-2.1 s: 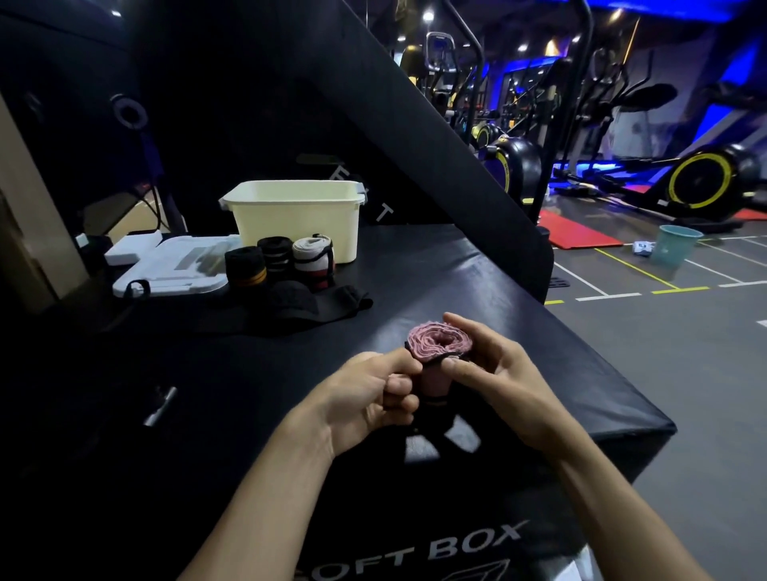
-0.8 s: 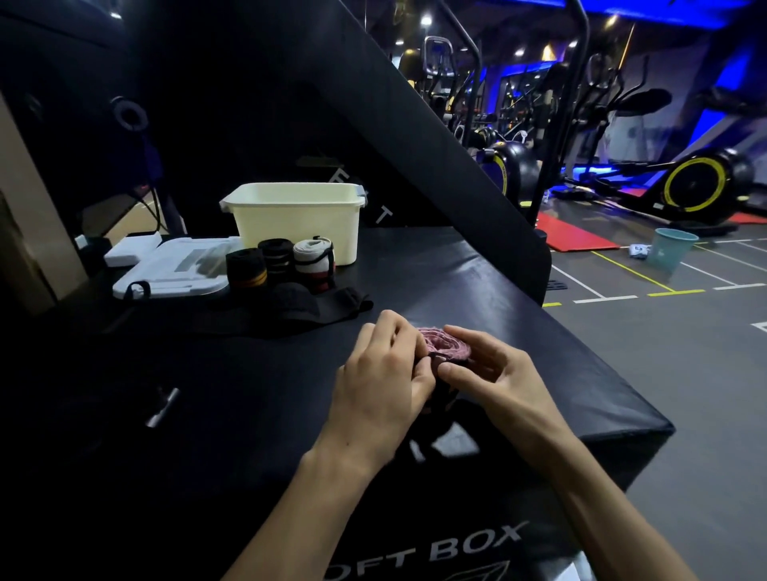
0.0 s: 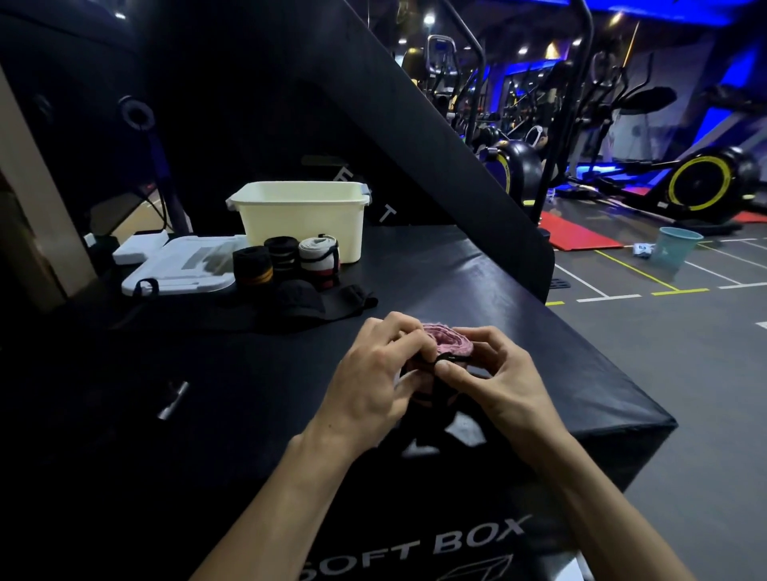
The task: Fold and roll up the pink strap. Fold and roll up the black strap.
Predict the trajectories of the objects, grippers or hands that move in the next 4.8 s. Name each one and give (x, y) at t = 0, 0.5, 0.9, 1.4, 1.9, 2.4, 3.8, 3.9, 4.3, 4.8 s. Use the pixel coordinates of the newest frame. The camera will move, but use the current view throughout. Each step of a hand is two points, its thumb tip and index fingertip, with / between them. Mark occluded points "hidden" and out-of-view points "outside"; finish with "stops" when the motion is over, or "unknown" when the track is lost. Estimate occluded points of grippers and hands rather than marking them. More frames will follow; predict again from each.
pink strap with black loops: (443, 355) (459, 355) (462, 358) (457, 372) (463, 380) (460, 375) (342, 270) (356, 247) (356, 256) (354, 262)
black strap with metal bar: (304, 302) (304, 302) (304, 302) (304, 302) (304, 302) (304, 302) (304, 302) (304, 302) (304, 302) (277, 307)
left hand: (429, 374)/(434, 356) (447, 377)/(419, 326) (466, 387)/(436, 323) (459, 352)/(434, 342) (450, 387)/(440, 358) (440, 403)/(442, 353) (271, 318)/(275, 308) (272, 329)/(278, 317) (288, 342)/(279, 316) (278, 352)/(281, 324)
right hand: (440, 371)/(449, 337) (477, 323)/(446, 325) (486, 315)/(433, 333) (470, 323)/(423, 347) (467, 324)/(430, 350) (455, 358)/(454, 331) (338, 272)/(341, 263) (339, 255)/(357, 241) (341, 269)/(365, 254) (286, 336)/(280, 287)

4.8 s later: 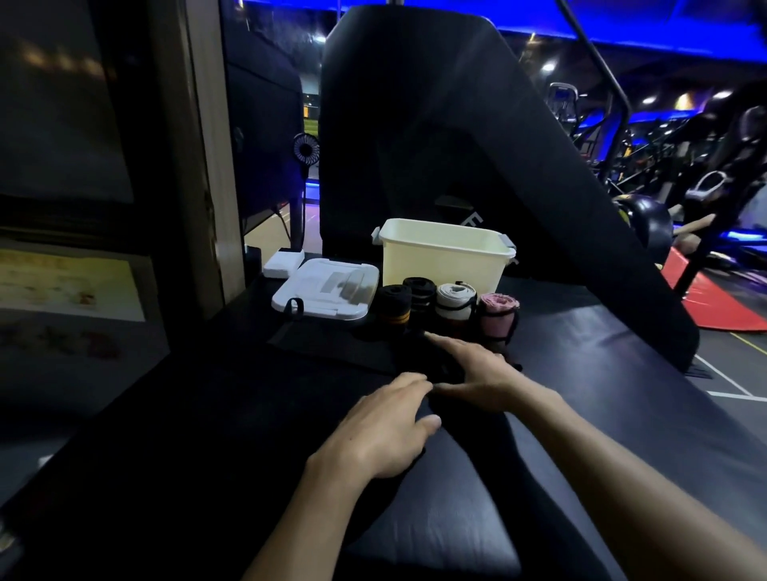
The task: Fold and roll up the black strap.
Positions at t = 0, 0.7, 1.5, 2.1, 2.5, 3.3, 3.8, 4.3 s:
black strap with metal bar: (419, 355) (531, 438) (572, 480) (604, 457) (620, 495) stops
black strap with metal bar: (309, 436) (309, 436) (309, 436) (309, 436) (309, 436) (335, 433) (490, 429) (519, 405)
left hand: (439, 414)/(435, 380) (480, 423)/(486, 359) (547, 484)/(565, 448) (553, 457)/(574, 445) (478, 414)/(490, 397) (330, 454)/(330, 418) (470, 434)/(473, 401) (469, 437)/(440, 420)
right hand: (432, 390)/(427, 335) (547, 425)/(530, 430) (559, 445)/(540, 431) (588, 399)/(589, 374) (536, 391)/(531, 381) (359, 437)/(354, 408) (511, 389)/(512, 415) (631, 337)/(618, 350)

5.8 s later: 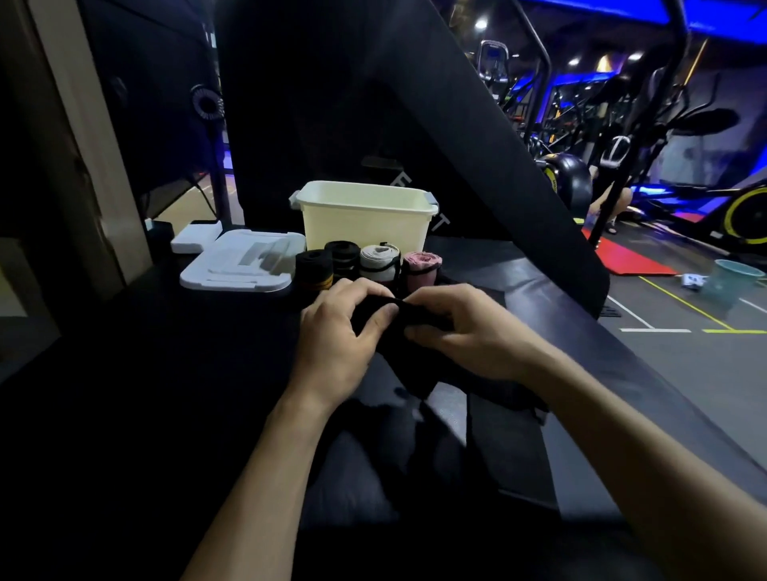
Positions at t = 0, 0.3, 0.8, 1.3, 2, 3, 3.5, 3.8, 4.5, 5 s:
black strap with metal bar: (506, 431) (506, 431) (506, 431) (506, 431) (506, 431) (561, 493) (575, 488) (586, 485) (580, 498) (590, 526)
black strap with metal bar: (413, 347) (475, 264) (477, 287) (497, 348) (504, 374) (532, 405) (541, 395) (546, 390) (540, 398) (539, 403)
left hand: (397, 307)/(394, 295) (414, 297)/(378, 268) (463, 336)/(471, 325) (476, 368)/(486, 352) (490, 414)/(500, 386) (546, 578)/(528, 548) (531, 531)/(553, 503) (539, 505)/(562, 487) (541, 525)/(540, 508) (502, 443)/(492, 453)
right hand: (406, 330)/(397, 319) (482, 242)/(484, 192) (517, 243)/(518, 202) (527, 315)/(503, 286) (481, 339)/(494, 338) (537, 514)/(514, 484) (554, 492)/(544, 462) (558, 491)/(554, 435) (575, 523)/(570, 482) (566, 540)/(553, 494)

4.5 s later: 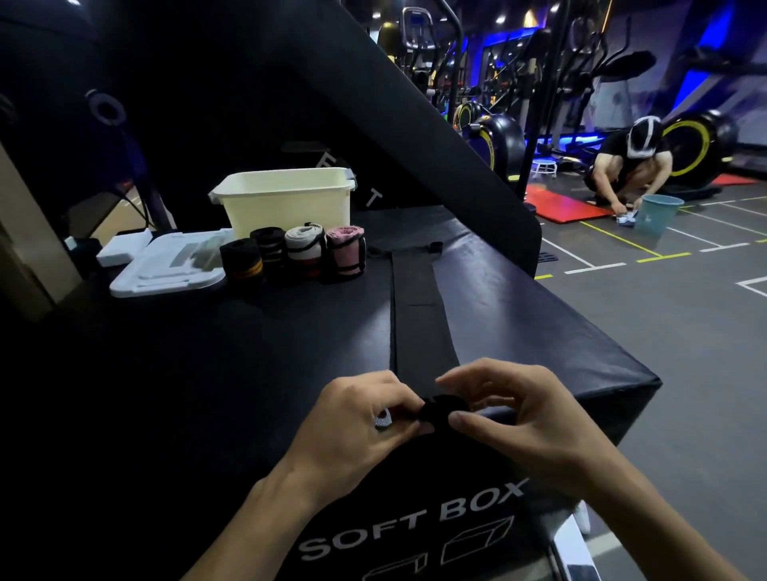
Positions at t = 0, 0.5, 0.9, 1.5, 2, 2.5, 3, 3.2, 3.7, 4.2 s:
black strap with metal bar: (429, 388) (432, 404) (431, 407) (431, 364) (420, 346) (409, 350) stops
black strap with metal bar: (422, 326) (425, 331) (423, 330) (419, 316) (415, 304) (409, 307) stops
left hand: (428, 424)/(428, 412) (401, 371)/(394, 380) (415, 367)/(385, 382) (402, 317)/(392, 334) (398, 346)/(398, 342) (412, 378)/(408, 365) (411, 378)/(413, 373) (413, 380)/(413, 376) (414, 387)/(413, 380) (413, 386)/(405, 389)
right hand: (451, 416)/(439, 384) (445, 430)/(426, 395) (438, 440)/(413, 406) (437, 393)/(424, 379) (420, 380)/(420, 359) (418, 389)/(420, 371) (423, 391)/(425, 380) (422, 390)/(422, 382) (419, 379)/(434, 392) (422, 378)/(439, 391)

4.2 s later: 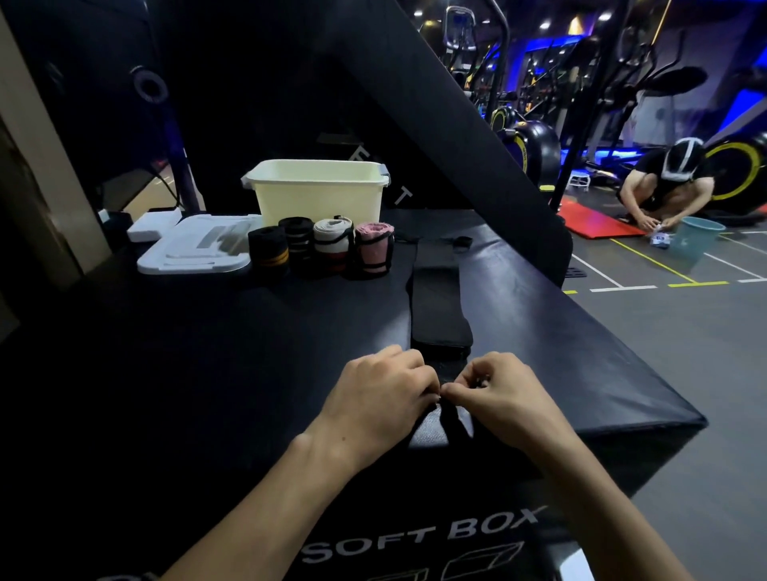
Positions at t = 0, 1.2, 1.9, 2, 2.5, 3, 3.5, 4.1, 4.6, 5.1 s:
black strap with metal bar: (443, 363) (444, 358) (443, 364) (444, 363) (443, 364) (444, 355) (443, 354) (447, 344) hidden hidden
left hand: (439, 397)/(429, 399) (445, 380)/(433, 375) (440, 386)/(431, 371) (439, 382)/(429, 370) (438, 372)/(429, 380) (441, 380)/(433, 366) (444, 365)/(439, 365) (443, 354)/(435, 359) (444, 342)/(431, 353) (451, 367)/(466, 354)
right hand: (447, 389)/(464, 405) (441, 382)/(463, 389) (448, 376)/(465, 391) (447, 377)/(469, 396) (448, 385)/(457, 380) (453, 364)/(466, 378) (458, 364)/(453, 362) (445, 389)/(445, 364) (436, 379)/(440, 360) (449, 400)/(446, 396)

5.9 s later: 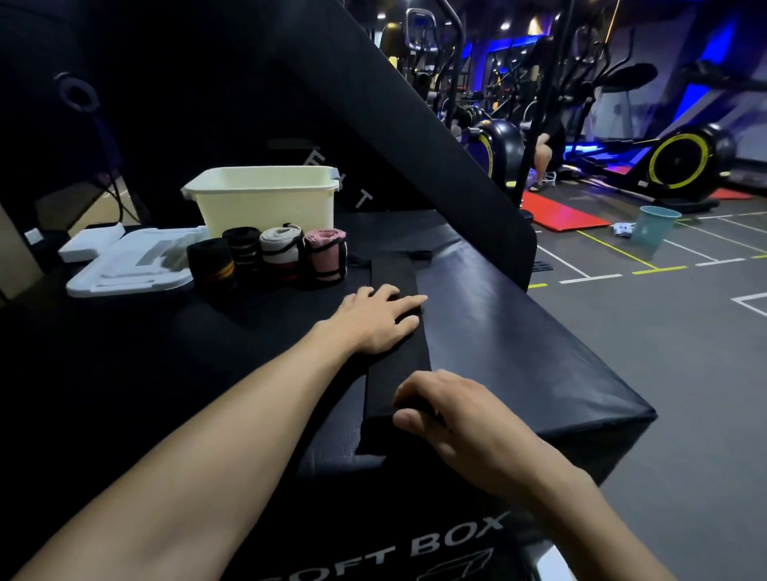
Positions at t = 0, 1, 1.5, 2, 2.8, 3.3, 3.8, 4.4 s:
black strap with metal bar: (395, 365) (403, 361) (401, 354) (401, 358) (399, 353) (392, 349) (397, 343) (399, 353)
left hand: (416, 318)/(422, 299) (433, 314)/(425, 304) (435, 315)/(421, 305) (426, 324)/(424, 300) (424, 316)/(426, 305) (423, 313)/(417, 301) (417, 311)/(424, 304) (428, 323)/(426, 310)
right hand: (392, 414)/(396, 405) (404, 400)/(410, 414) (394, 387)/(401, 393) (382, 407)/(404, 395) (399, 373)/(397, 381) (391, 365)/(399, 370) (401, 389)/(389, 355) (396, 375)/(398, 365)

